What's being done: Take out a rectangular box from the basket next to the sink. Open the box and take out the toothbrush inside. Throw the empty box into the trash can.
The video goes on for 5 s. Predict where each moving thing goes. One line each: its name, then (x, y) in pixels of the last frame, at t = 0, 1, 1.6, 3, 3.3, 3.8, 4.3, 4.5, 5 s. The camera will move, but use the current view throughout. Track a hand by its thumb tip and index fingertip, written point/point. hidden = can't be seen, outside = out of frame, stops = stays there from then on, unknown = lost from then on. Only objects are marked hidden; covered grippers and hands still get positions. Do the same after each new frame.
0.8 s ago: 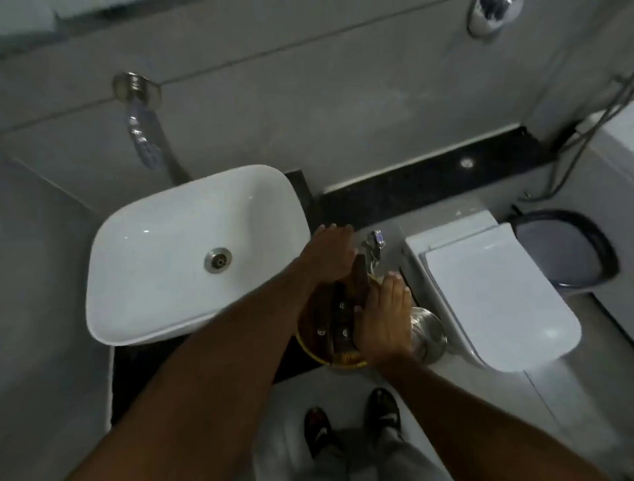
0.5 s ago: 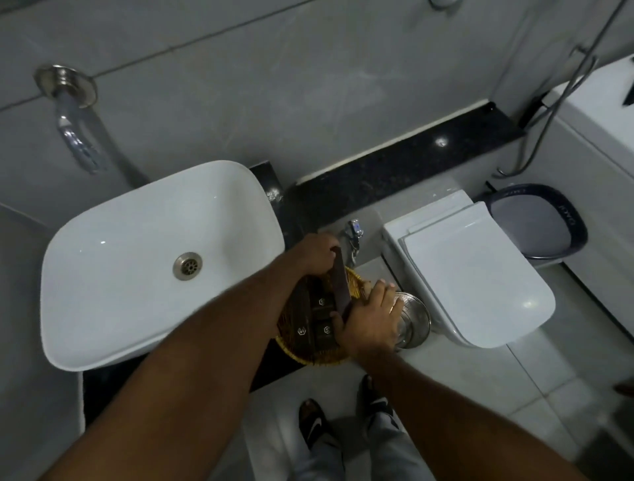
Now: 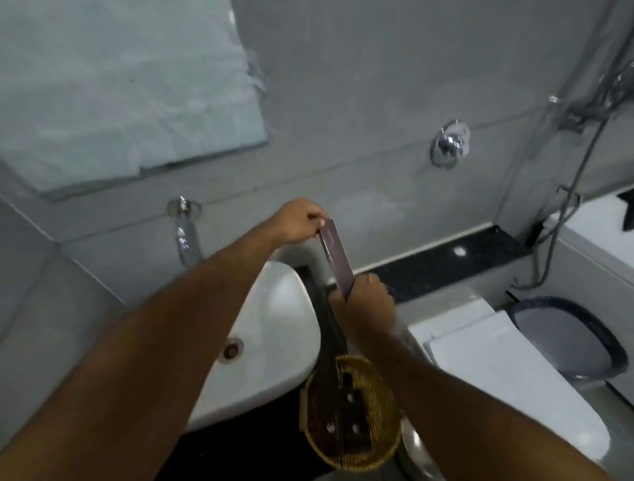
long dark brown box: (337, 258) (203, 92) (184, 94) (379, 192) (452, 338) (457, 452) (434, 436) (425, 430) (425, 430)
white toothbrush: hidden hidden hidden (315, 235) (428, 329) (428, 442) (428, 441) (446, 423) (412, 337)
small red and blue toothpaste tube: hidden hidden hidden (319, 246) (436, 333) (435, 447) (434, 444) (453, 430) (416, 345)
left hand: (319, 225)/(324, 229) (133, 7)/(152, 8) (89, 52)/(105, 59) (315, 241)/(328, 249) (433, 338)/(443, 345) (435, 463)/(439, 463) (434, 453)/(434, 453) (453, 439)/(452, 437) (413, 355)/(415, 357)
right hand: (336, 292)/(350, 295) (214, 135)/(238, 121) (230, 99)/(234, 87) (406, 230)/(413, 218) (473, 384)/(470, 376) (464, 480)/outside (457, 451)/(454, 444) (474, 429)/(470, 423) (439, 338)/(435, 311)

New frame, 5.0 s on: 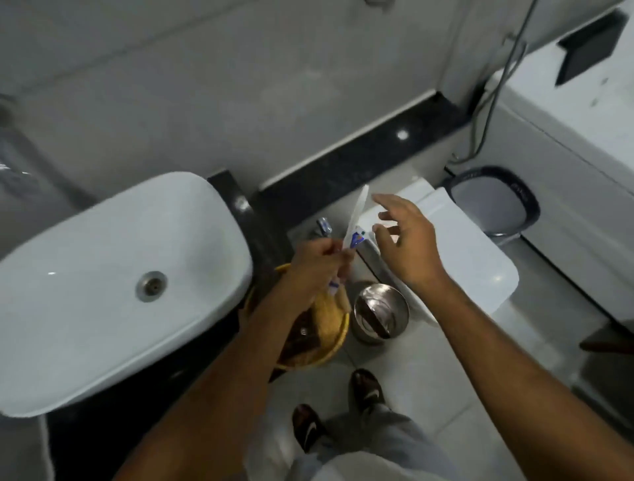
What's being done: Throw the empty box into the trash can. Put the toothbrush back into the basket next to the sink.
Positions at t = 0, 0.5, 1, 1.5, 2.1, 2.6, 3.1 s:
white toothbrush: (350, 233) (277, 268) (298, 284) (306, 289) (301, 293) (309, 306) (309, 306)
small red and blue toothpaste tube: (355, 241) (254, 252) (256, 306) (252, 306) (250, 304) (302, 303) (320, 296)
left hand: (353, 252)/(354, 254) (255, 260)/(258, 268) (251, 314)/(258, 312) (251, 312)/(257, 317) (249, 308)/(253, 309) (297, 302)/(305, 306) (271, 320)/(269, 299)
right hand: (379, 229)/(374, 198) (315, 255)/(307, 254) (312, 313)/(311, 309) (320, 308)/(325, 307) (315, 302)/(315, 302) (314, 290)/(308, 293) (332, 294)/(327, 299)

